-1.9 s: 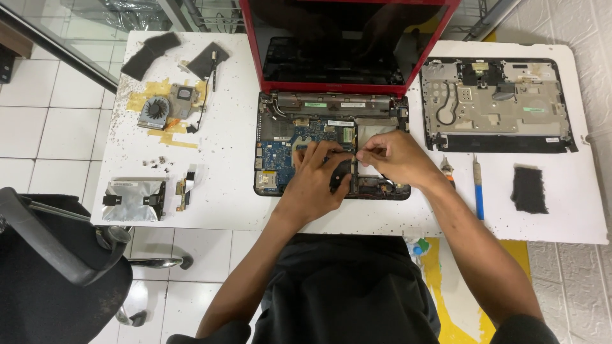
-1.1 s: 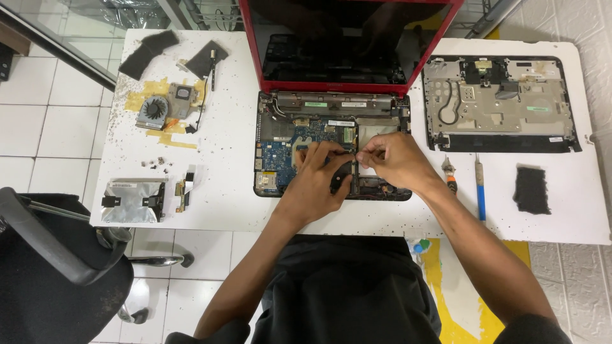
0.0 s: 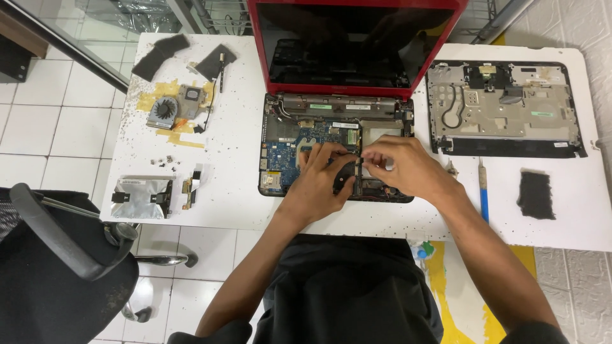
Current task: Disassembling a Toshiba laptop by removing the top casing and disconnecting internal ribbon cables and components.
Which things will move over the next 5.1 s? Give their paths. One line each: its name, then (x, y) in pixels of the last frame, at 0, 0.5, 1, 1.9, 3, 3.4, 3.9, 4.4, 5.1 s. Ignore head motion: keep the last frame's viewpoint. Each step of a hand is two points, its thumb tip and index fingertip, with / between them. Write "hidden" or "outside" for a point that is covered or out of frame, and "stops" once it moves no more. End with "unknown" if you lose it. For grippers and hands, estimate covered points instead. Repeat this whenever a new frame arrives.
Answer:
thin flat ribbon cable: (367, 161) (367, 160) (365, 160) (365, 160) (376, 170) (375, 171) (373, 174) (361, 163) (358, 163)
left hand: (351, 180)/(355, 161) (351, 177)/(355, 160) (351, 178)/(354, 161) (352, 174)/(355, 161) (369, 170)/(367, 165) (368, 175)/(365, 171) (366, 177)/(366, 173) (343, 166)/(349, 164) (345, 169)/(349, 168)
right hand: (368, 167)/(363, 160) (365, 167)/(356, 151) (362, 164)/(355, 147) (365, 168)/(367, 159) (381, 173)/(377, 175) (378, 173)/(374, 170) (376, 178)/(371, 174) (373, 169)/(367, 168) (371, 166)/(363, 165)

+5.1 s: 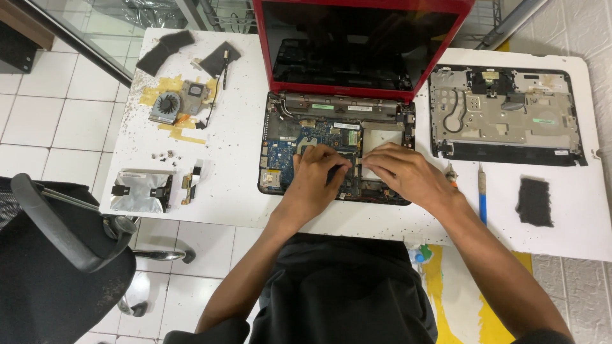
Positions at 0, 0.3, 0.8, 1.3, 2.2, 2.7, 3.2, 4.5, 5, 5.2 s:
left hand: (344, 169)/(349, 168) (344, 169)/(348, 168) (344, 169)/(348, 169) (344, 169)/(347, 169) (342, 168)/(352, 165) (344, 168)/(352, 165) (343, 166)/(352, 165) (354, 163)/(359, 160) stops
right hand: (370, 167)/(363, 166) (369, 166)/(362, 164) (367, 165)/(363, 165) (366, 166)/(362, 165) (365, 166)/(362, 166) (365, 165)/(362, 166) (366, 164)/(364, 167) (370, 163)/(371, 158) (364, 160)/(367, 164) (361, 160)/(365, 162)

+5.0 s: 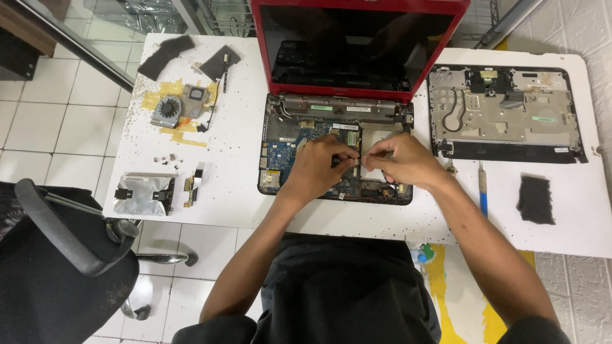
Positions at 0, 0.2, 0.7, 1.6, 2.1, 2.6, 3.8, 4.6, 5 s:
thin flat ribbon cable: (362, 159) (361, 158) (360, 158) (368, 176) (375, 180) (380, 167) (380, 161) (377, 157) (376, 155)
left hand: (352, 162)/(356, 159) (351, 162)/(355, 158) (351, 161)/(354, 157) (361, 170)/(365, 166) (372, 186)/(373, 178) (367, 169)/(365, 170) (369, 160)/(370, 156) (369, 151)/(369, 157) (372, 154)/(374, 150)
right hand: (363, 160)/(366, 163) (360, 159)/(365, 162) (361, 161)/(363, 163) (380, 172)/(376, 175) (386, 175)/(385, 184) (394, 167)/(390, 164) (386, 166)/(389, 159) (382, 162)/(378, 156) (382, 156)/(379, 154)

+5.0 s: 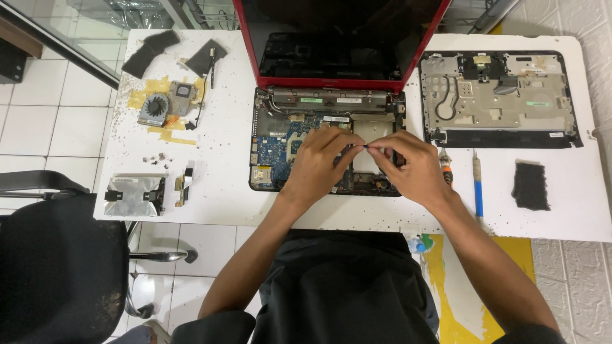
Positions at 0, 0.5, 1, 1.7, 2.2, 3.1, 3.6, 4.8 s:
thin flat ribbon cable: (366, 147) (365, 152) (364, 152) (362, 154) (367, 156) (372, 153) (371, 152) (368, 161)
left hand: (361, 146)/(363, 142) (361, 150)/(362, 146) (360, 150)/(364, 148) (359, 156)/(359, 145) (362, 157)/(364, 150) (372, 155)/(368, 152) (365, 155)/(367, 149) (363, 168)/(363, 164)
right hand: (372, 148)/(369, 146) (368, 159)/(367, 152) (367, 156)/(367, 154) (365, 155)/(367, 155) (371, 157)/(368, 151) (373, 160)/(371, 151) (376, 161)/(377, 150) (372, 168)/(373, 161)

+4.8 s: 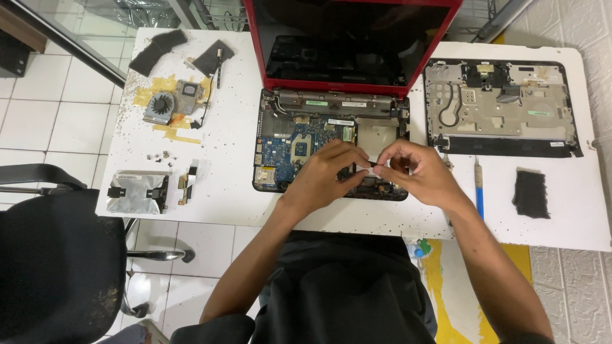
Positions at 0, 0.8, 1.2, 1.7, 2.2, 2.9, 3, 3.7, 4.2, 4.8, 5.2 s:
thin flat ribbon cable: (373, 165) (364, 161) (376, 158) (382, 155) (380, 154) (387, 156) (389, 156) (387, 161) (394, 165) stops
left hand: (368, 172)/(368, 169) (365, 167)/(363, 155) (367, 162)/(365, 153) (372, 155)/(371, 149) (368, 153)/(371, 147) (370, 155)/(373, 151) (372, 156)/(376, 152) (392, 183)/(389, 151) (393, 182)/(392, 168) (390, 175)/(391, 169) (389, 176)/(389, 176)
right hand: (376, 173)/(377, 166) (366, 159)/(363, 159) (381, 153)/(375, 151) (390, 164)/(387, 156) (389, 162)/(388, 155) (396, 165)/(393, 150) (394, 168)/(393, 153) (393, 166)/(395, 157) (400, 165)/(399, 159) stops

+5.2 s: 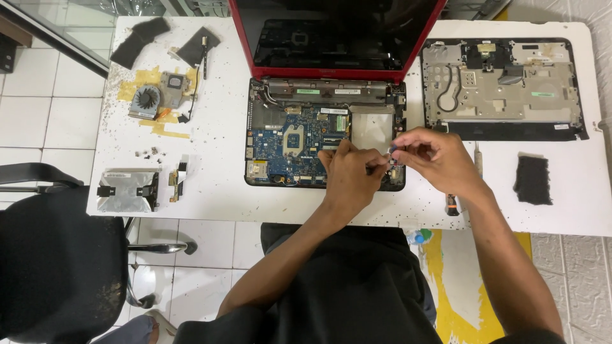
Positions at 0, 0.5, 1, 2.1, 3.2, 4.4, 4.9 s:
thin flat ribbon cable: (389, 157) (385, 148) (380, 143) (361, 151) (353, 150) stops
left hand: (384, 167)/(383, 166) (383, 169)/(380, 172) (396, 184)/(384, 174) (370, 187)/(366, 175) (330, 163)/(339, 152) (329, 151)/(338, 154) (332, 144)/(342, 142)
right hand: (396, 157)/(393, 147) (382, 140)/(378, 138) (378, 141)/(373, 135) (346, 145)/(350, 147) (345, 144)/(350, 149) (350, 143)/(350, 149) (348, 146)/(350, 143)

